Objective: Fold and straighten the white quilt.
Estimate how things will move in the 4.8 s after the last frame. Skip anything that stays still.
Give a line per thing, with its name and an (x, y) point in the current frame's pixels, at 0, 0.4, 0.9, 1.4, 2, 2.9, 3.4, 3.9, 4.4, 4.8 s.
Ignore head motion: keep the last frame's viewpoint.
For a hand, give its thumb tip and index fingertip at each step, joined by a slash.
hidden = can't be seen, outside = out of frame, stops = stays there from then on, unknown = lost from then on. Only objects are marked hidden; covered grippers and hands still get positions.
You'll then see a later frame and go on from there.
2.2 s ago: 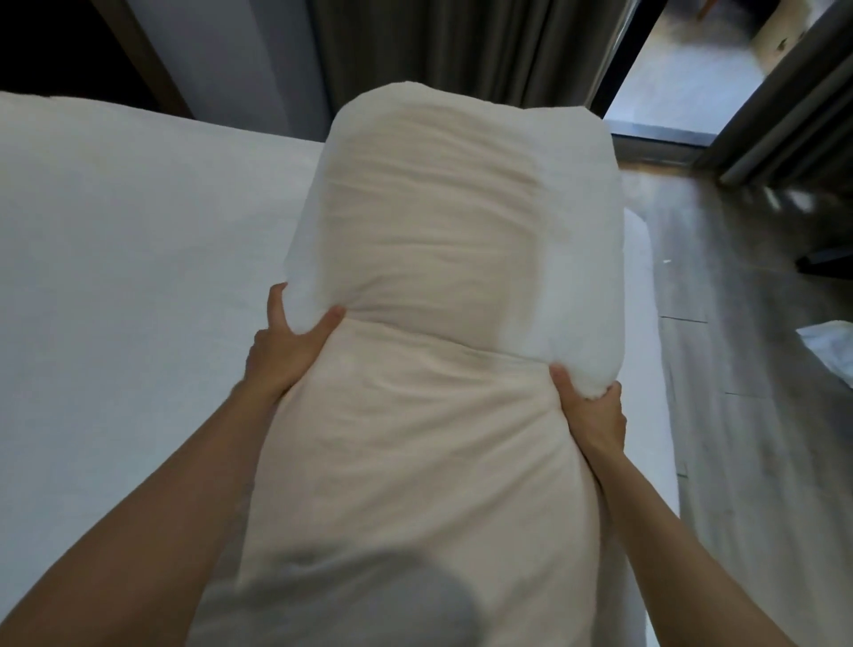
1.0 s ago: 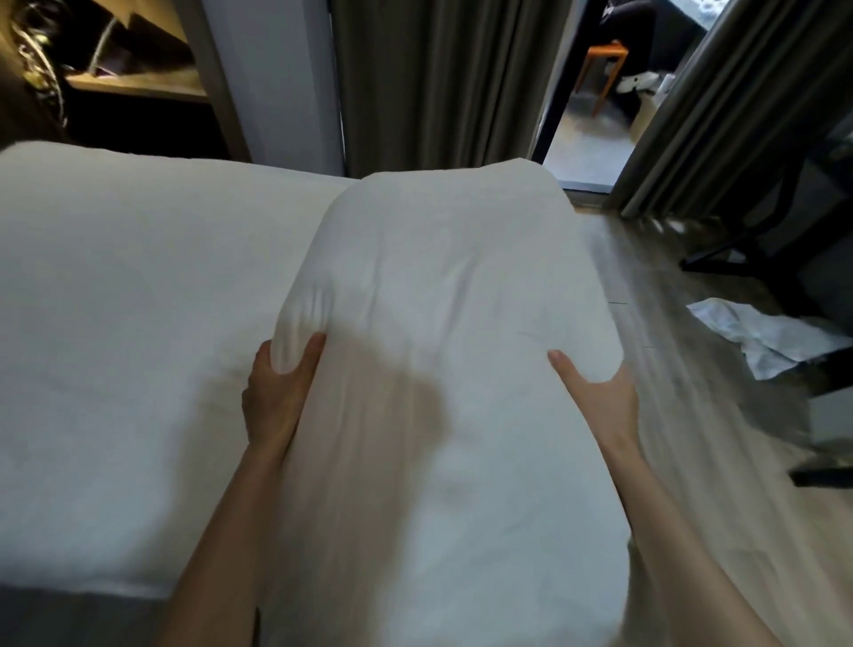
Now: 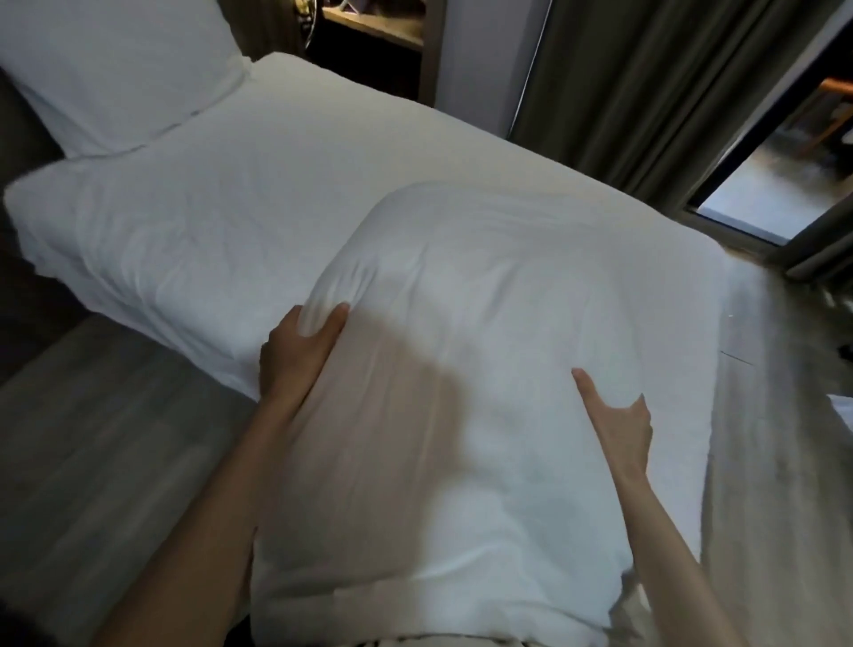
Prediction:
folded white quilt: (460, 394) (249, 324) (95, 214) (57, 125) outside outside (256, 86) (244, 89) (236, 83) (210, 67)
left hand: (344, 304)/(325, 327) (120, 236)/(127, 263) outside outside outside outside (219, 90)/(220, 80) (204, 97)/(208, 86) (159, 96)/(181, 102) (99, 139)/(110, 129)
right hand: (579, 367)/(617, 377) (359, 303)/(415, 317) (191, 175)/(253, 196) (150, 100)/(211, 134) (55, 46)/(116, 89) outside (282, 102)/(318, 112) (275, 124)/(289, 167) (270, 147)/(286, 165) (169, 111)/(174, 112)

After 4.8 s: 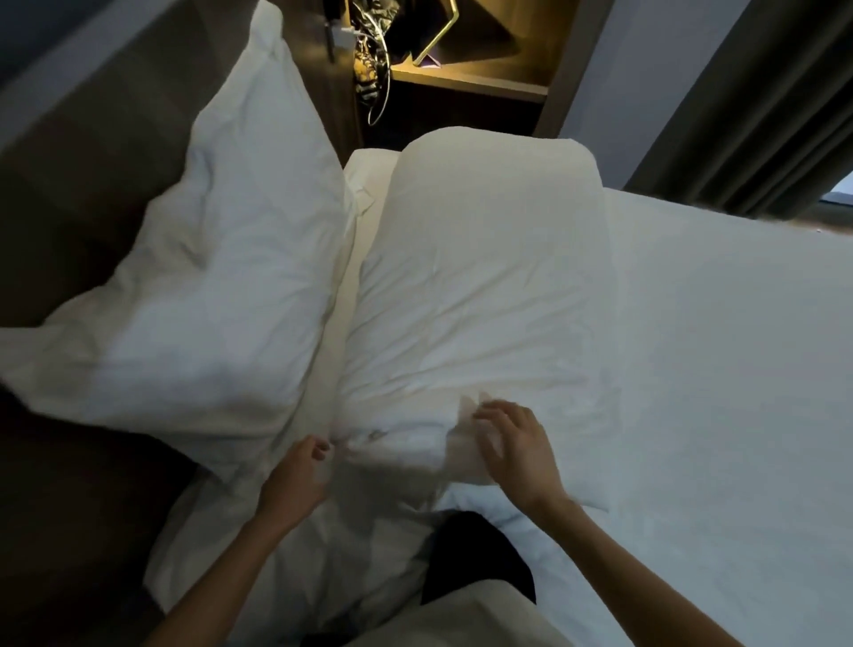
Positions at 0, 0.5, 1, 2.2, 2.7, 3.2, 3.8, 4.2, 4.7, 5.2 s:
left hand: (332, 490)/(329, 455) (339, 469)/(331, 436) (353, 425)/(356, 404) (383, 395)/(355, 410) (386, 415)/(385, 412) (383, 461)/(366, 418) (372, 422)/(358, 410) (404, 459)/(401, 389) (365, 457)/(385, 409) (407, 496)/(410, 432)
right hand: (482, 433)/(476, 423) (392, 465)/(380, 441) (423, 421)/(415, 411) (387, 384)/(403, 394) (388, 404)/(408, 416) (416, 476)/(425, 477) (432, 422)/(419, 409) (440, 457)/(436, 431) (494, 412)/(487, 401) (478, 505)/(476, 442)

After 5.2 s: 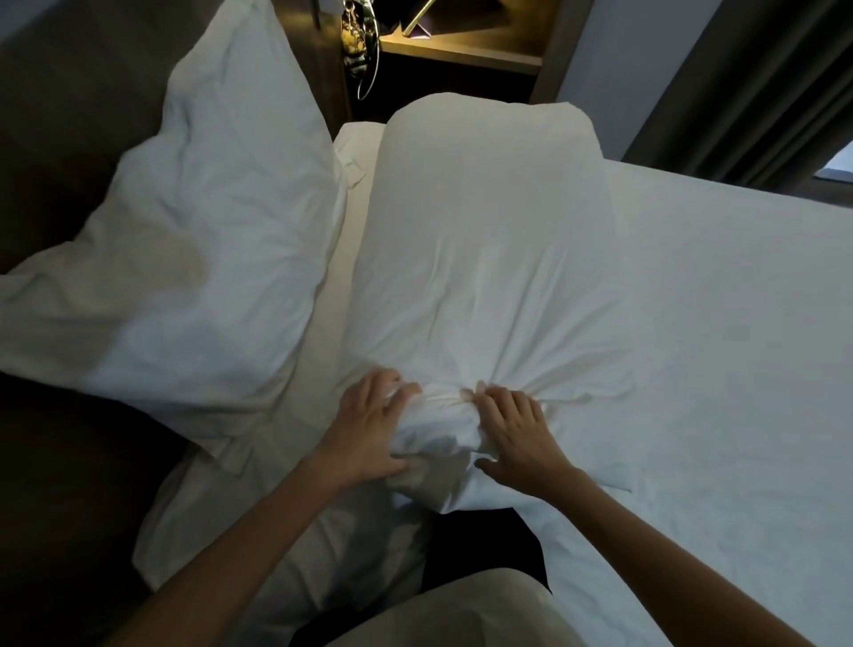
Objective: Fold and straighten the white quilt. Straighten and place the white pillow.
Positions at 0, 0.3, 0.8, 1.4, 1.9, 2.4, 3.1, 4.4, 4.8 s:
white pillow: (203, 260) (203, 260) (203, 260) (203, 260) (203, 260) (203, 260) (221, 248) (202, 488) (170, 453)
left hand: (406, 458)/(408, 394) (405, 479)/(371, 480) (417, 435)/(423, 429) (375, 441)/(396, 429) (436, 368)/(428, 330) (450, 394)/(426, 350) (186, 284)/(96, 237) outside outside
right hand: (480, 467)/(477, 404) (472, 437)/(464, 392) (480, 398)/(473, 383) (489, 461)/(470, 409) (480, 366)/(496, 323) (493, 390)/(519, 343) (308, 257)/(311, 220) (134, 540)/(13, 510) (13, 485)/outside

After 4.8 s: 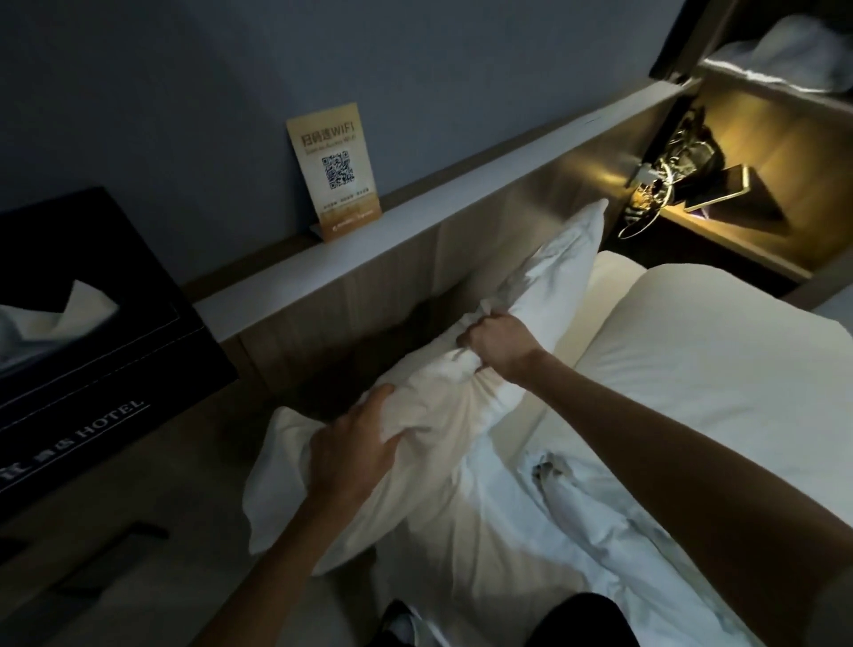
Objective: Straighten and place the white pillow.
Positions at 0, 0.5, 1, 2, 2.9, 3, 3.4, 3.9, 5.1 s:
folded white quilt: (706, 414) (706, 414) (706, 414) (706, 414) (675, 415) (674, 417) (660, 407) (555, 366) (546, 354)
white pillow: (433, 394) (664, 259) outside outside stops
left hand: (413, 427)/(391, 391) (628, 298)/(606, 244) outside (788, 392)/(780, 365) (668, 363)/(614, 339) (665, 358)/(616, 338) (649, 316)/(621, 315) (559, 281)/(537, 270) (581, 418)/(574, 389)
right hand: (471, 358)/(461, 343) (751, 215)/(733, 205) outside outside (770, 445)/(796, 479) (774, 441)/(796, 474) (802, 401)/(836, 429) (689, 368)/(716, 395) (606, 406)/(631, 383)

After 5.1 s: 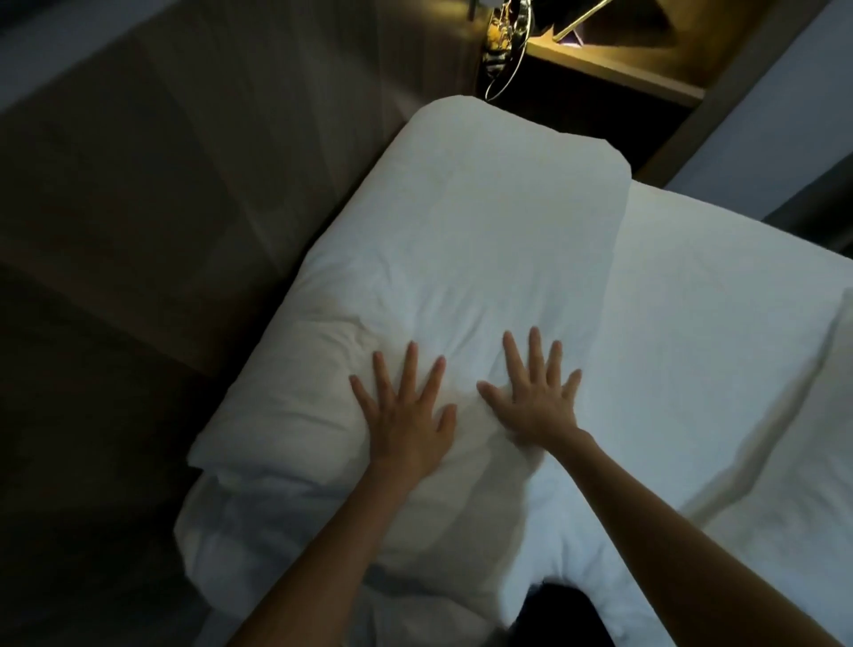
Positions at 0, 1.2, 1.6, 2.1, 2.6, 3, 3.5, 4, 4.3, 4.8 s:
white pillow: (806, 494) (806, 494) (822, 508) (771, 494) (746, 483) (722, 487) (699, 495) (651, 452) (617, 450) (557, 449)
left hand: (450, 414)/(436, 367) outside outside outside outside outside/(823, 430) outside outside outside unknown
right hand: (481, 381)/(509, 333) outside outside outside outside outside outside outside outside unknown

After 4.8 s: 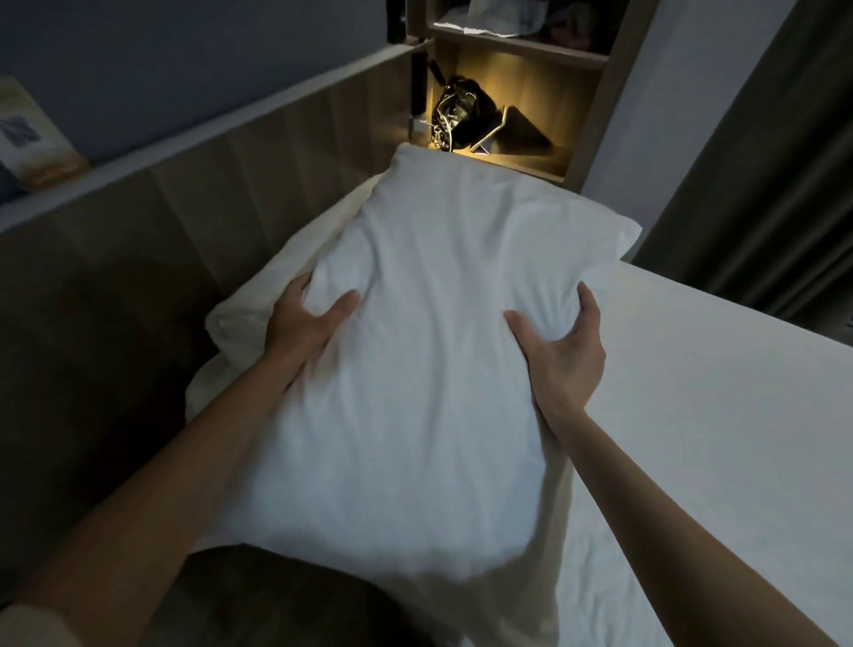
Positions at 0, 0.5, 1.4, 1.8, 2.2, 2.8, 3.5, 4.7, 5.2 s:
white pillow: (426, 360) (374, 315) (385, 306) stops
left hand: (356, 289)/(316, 273) (279, 227)/(251, 214) (316, 256)/(311, 231) (305, 270)/(305, 243) (298, 279)/(303, 261) (311, 258)/(321, 239) (381, 191)/(369, 179) (349, 233)/(348, 217) (300, 288)/(309, 267)
right hand: (516, 309)/(584, 282) (405, 233)/(466, 214) (352, 260)/(397, 257) (368, 274)/(392, 262) (327, 294)/(358, 275) (342, 266)/(357, 254) (399, 204)/(415, 192) (380, 249)/(391, 238) (337, 317)/(357, 292)

